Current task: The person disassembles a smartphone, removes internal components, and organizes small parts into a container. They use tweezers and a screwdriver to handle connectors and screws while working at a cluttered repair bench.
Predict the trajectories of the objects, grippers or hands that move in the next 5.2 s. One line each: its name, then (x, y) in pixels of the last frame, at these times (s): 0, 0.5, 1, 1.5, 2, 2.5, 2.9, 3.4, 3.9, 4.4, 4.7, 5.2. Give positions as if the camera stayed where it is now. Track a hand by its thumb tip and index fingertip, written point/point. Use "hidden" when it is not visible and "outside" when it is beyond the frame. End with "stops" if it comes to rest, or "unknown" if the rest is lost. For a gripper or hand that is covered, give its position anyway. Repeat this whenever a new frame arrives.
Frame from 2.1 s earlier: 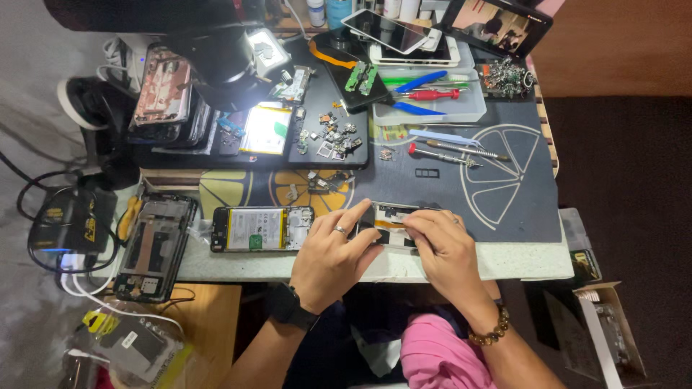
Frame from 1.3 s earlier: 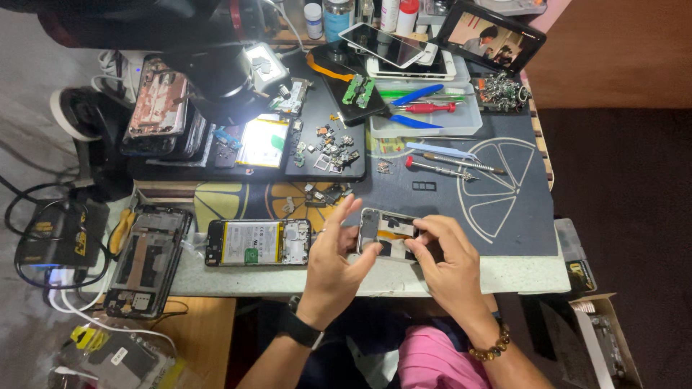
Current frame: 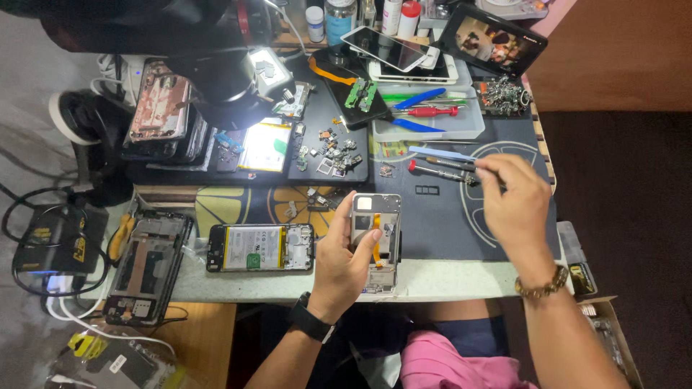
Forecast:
opened phone frame with orange flex cable: (375, 244) (379, 244) (377, 246) (380, 257) (377, 258) (378, 257) (379, 257) (378, 257) stops
light blue curved tweezers: (443, 153) (447, 153) (462, 151) (472, 205) (452, 238) (437, 252) (454, 239) (450, 242) (455, 238) (450, 229) stops
small black speaker cover: (378, 203) (382, 205) (378, 203) (385, 213) (381, 213) (381, 214) (382, 214) (381, 214) stops
left hand: (376, 232)/(359, 192) (379, 233)/(362, 194) (379, 235)/(354, 190) (383, 234)/(365, 199) (380, 234)/(365, 201) (382, 234)/(362, 202) (382, 233)/(364, 199) (383, 233)/(364, 199) (384, 234)/(364, 197) (377, 228)/(366, 203) stops
right hand: (482, 169)/(481, 162) (479, 150)/(476, 144) (481, 160)/(477, 150) (449, 207)/(447, 197) (428, 231)/(432, 220) (418, 236)/(422, 225) (431, 231)/(433, 219) stops

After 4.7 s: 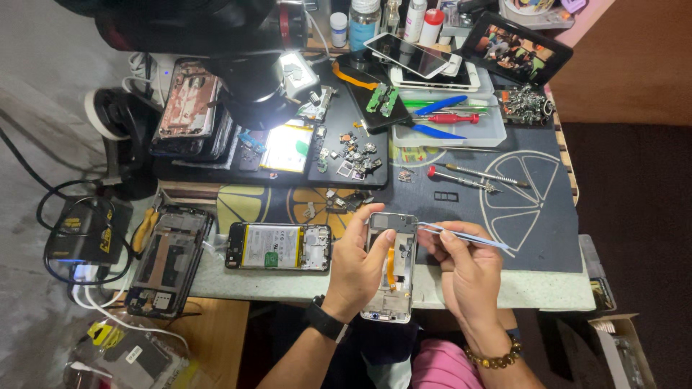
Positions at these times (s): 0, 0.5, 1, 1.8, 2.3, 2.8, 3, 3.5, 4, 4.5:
light blue curved tweezers: (467, 236) (468, 237) (469, 236) (455, 224) (454, 243) (413, 222) stops
small black speaker cover: (394, 223) (395, 222) (395, 225) (393, 226) (395, 225) (398, 218) (403, 217) (454, 187) (418, 206) (417, 206)
left hand: (392, 232)/(385, 206) (392, 231)/(384, 208) (392, 233)/(382, 209) (391, 228)/(382, 207) (396, 231)/(387, 212) (407, 249)/(390, 214) (409, 251)/(393, 216) (406, 247)/(395, 217) (399, 255)/(394, 217) (398, 251)/(393, 217)
right hand: (446, 234)/(444, 227) (449, 235)/(446, 225) (451, 236)/(448, 227) (463, 242)/(467, 230) (445, 244)/(452, 227) (423, 225)/(420, 213) (425, 219)/(423, 208) (469, 197)/(469, 189) (433, 206)/(436, 196) (432, 231)/(432, 223)

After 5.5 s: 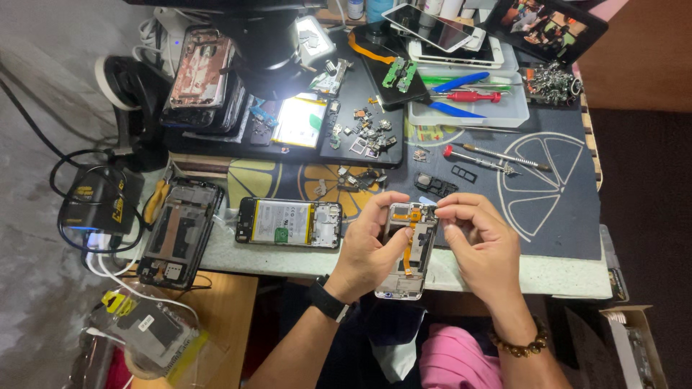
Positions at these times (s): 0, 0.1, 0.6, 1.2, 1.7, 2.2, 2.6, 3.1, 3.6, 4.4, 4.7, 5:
left hand: (411, 232)/(407, 199) (411, 232)/(408, 199) (410, 232)/(407, 198) (408, 230)/(406, 197) (405, 230)/(404, 198) (403, 226)/(401, 194) (406, 227)/(403, 196) (406, 228)/(406, 199) (405, 228)/(406, 199) (404, 228)/(401, 196) (399, 225)/(395, 193) (399, 225)/(395, 193)
right hand: (446, 224)/(439, 213) (439, 226)/(437, 212) (430, 229)/(431, 215) (419, 222)/(427, 214) (423, 222)/(420, 214) (421, 236)/(419, 211) (417, 241)/(413, 216) (442, 226)/(442, 213) (442, 226)/(442, 218) (424, 218)/(431, 213) (417, 214)/(424, 208) (418, 216)/(427, 210)

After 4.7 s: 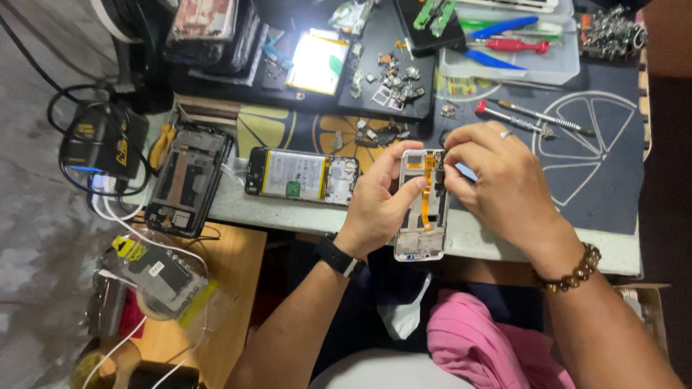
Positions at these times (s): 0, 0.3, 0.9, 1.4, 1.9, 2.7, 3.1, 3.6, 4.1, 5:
opened phone frame with orange flex cable: (422, 205) (420, 206) (423, 205) (429, 204) (433, 207) (429, 208) (422, 207) (410, 195) (424, 192) (425, 190)
light blue curved tweezers: (467, 172) (467, 172) (467, 172) (467, 172) (467, 172) (467, 172) (467, 172) (515, 173) (568, 188) (523, 167)
left hand: (424, 182)/(422, 147) (424, 183)/(423, 147) (426, 183)/(425, 148) (426, 180)/(427, 146) (434, 185)/(436, 152) (431, 184)/(434, 146) (426, 179)/(413, 135) (415, 171)/(430, 129) (464, 211)/(440, 146) (461, 206)/(439, 146)
right hand: (446, 171)/(455, 165) (446, 174)/(458, 167) (452, 171)/(461, 164) (470, 170)/(471, 169) (472, 174)/(482, 157) (469, 178)/(480, 148) (529, 173)/(529, 162) (519, 190)/(523, 173) (541, 182)/(539, 180) (494, 163)/(498, 160)

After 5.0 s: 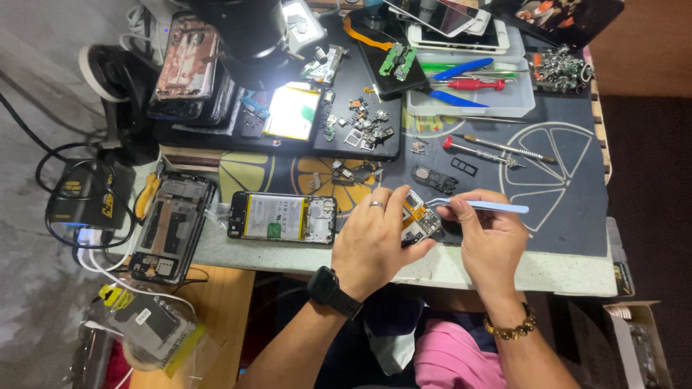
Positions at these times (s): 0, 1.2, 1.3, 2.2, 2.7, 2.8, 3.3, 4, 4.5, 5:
light blue curved tweezers: (481, 204) (488, 205) (490, 202) (487, 205) (478, 195) (476, 195) (477, 199) (483, 201) (473, 190) (482, 201)
right hand: (457, 200)/(461, 196) (466, 197)/(469, 199) (468, 196)/(471, 198) (462, 200)/(466, 202) (456, 196)/(461, 184) (454, 194)/(458, 186) (452, 197)/(451, 199) (462, 197)/(457, 199) (455, 185)/(450, 193) (463, 197)/(458, 200)

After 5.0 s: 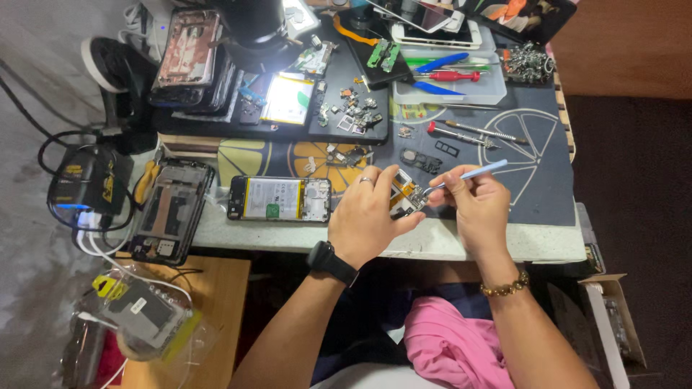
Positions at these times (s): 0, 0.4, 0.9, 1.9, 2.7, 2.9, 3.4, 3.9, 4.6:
light blue curved tweezers: (467, 175) (455, 168) (481, 175) (475, 197) (469, 175) (472, 175) (468, 173) (461, 166) (464, 169)
left hand: (420, 217)/(395, 169) (418, 219)/(394, 168) (419, 218)/(393, 167) (420, 212)/(394, 162) (419, 213)/(393, 162) (418, 213)/(392, 163) (416, 214)/(390, 164) (418, 214)/(390, 164) (420, 214)/(416, 177)
right hand: (450, 172)/(445, 176) (443, 163)/(439, 168) (463, 169)/(457, 175) (457, 194)/(457, 187) (459, 173)/(451, 174) (459, 173)/(453, 174) (453, 173)/(449, 174) (449, 162)/(444, 171) (457, 166)/(447, 172)

